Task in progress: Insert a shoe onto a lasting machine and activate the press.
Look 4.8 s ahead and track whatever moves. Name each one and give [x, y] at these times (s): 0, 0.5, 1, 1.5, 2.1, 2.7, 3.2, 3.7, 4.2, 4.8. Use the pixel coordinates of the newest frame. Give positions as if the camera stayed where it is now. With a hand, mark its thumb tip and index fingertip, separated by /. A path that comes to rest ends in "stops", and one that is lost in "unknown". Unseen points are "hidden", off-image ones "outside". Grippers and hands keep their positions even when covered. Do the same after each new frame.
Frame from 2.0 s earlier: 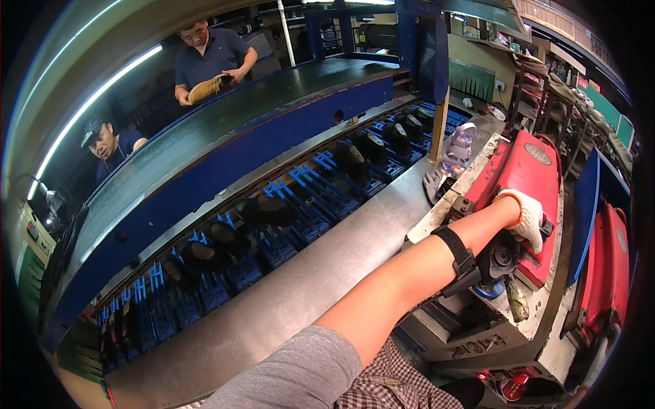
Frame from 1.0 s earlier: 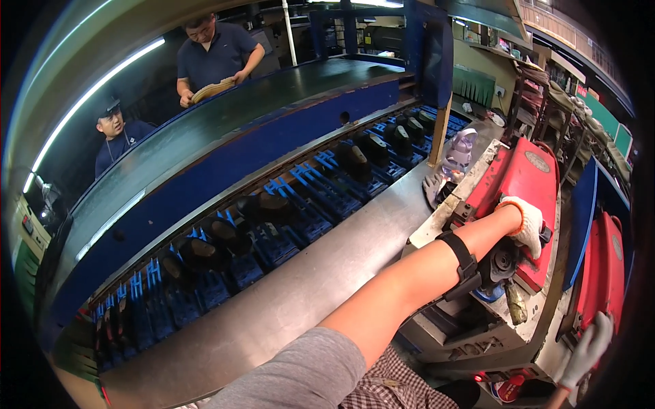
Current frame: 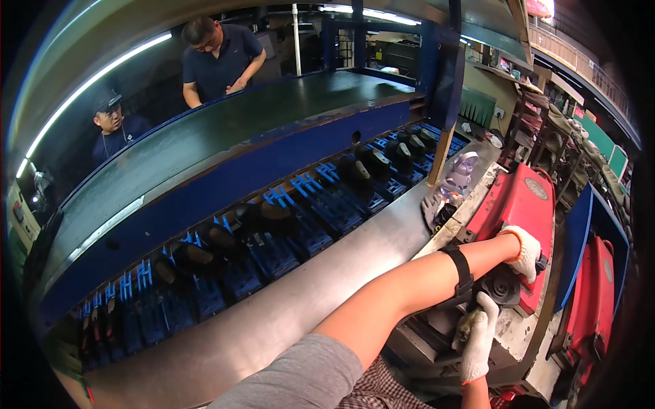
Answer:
red press lid: [522, 220] [522, 228] [557, 191] [557, 166] stops
locking lever with gold-wrapped handle: [468, 324] [460, 297] [469, 301] stops
black shoe on a last: hidden hidden [524, 231] [492, 229] [446, 225] [341, 197] [344, 184] [349, 182] stops
tan lace-up boot: [227, 90] [227, 90] [227, 90] [227, 90] [227, 90] [227, 90] [227, 90] [227, 90] [227, 90] [219, 103]
black shoe on a last: [269, 218] [269, 218] [269, 218] [269, 218] [269, 218] [269, 218] [269, 218] [266, 208] [293, 201] [304, 206]
left hand: [524, 284]/[522, 269] [522, 278]/[518, 260] [574, 182]/[577, 148] [527, 232]/[535, 184] [425, 223]/[444, 221] [344, 184]/[341, 188] [339, 188]/[318, 170] [282, 192]/[251, 207] [327, 216]/[312, 191] [229, 43]/[207, 24]
right hand: [481, 312]/[481, 295] [462, 299]/[463, 285] [514, 282]/[514, 264] [510, 235]/[522, 216] [473, 264]/[471, 232] [520, 346]/[527, 333] [524, 353]/[529, 342] [519, 344]/[523, 336] [518, 338]/[521, 330] [512, 338]/[516, 329]

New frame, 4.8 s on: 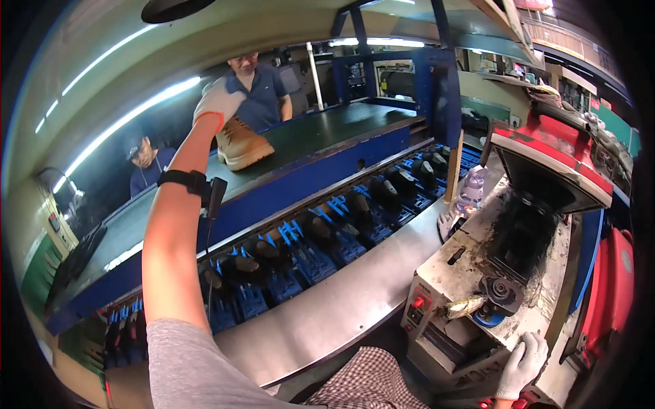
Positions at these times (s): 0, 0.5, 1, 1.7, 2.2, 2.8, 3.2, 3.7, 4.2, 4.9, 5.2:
tan lace-up boot: [242, 143] [237, 146] [281, 109] [504, 381] hidden hidden hidden hidden hidden hidden hidden
black shoe on a last: [316, 227] [316, 227] [316, 227] hidden hidden hidden [327, 223] [323, 222] [323, 236] [475, 231] [527, 232]
left hand: [243, 93]/[223, 76] [224, 119]/[213, 114] [236, 29]/[233, 22] [532, 334]/[548, 322] [588, 278]/[595, 183] [481, 227]/[481, 165] [346, 218]/[334, 205] [338, 220]/[333, 226] [313, 236]/[317, 234] [443, 242]/[455, 222] [485, 170]/[480, 128]
right hand: [525, 347]/[529, 338] [526, 349]/[530, 340] [526, 352]/[533, 338] outside/[580, 365] unknown

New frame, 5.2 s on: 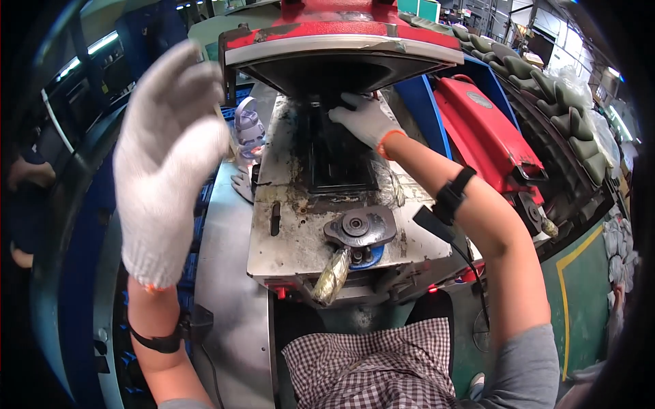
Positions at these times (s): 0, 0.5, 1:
red press lid: [341, 49] [343, 49] [341, 130]
left hand: [222, 118]/[197, 56] outside [383, 99]/[357, 97]
right hand: [328, 115]/[338, 101] [310, 140]/[337, 123] [374, 289]/[363, 285]

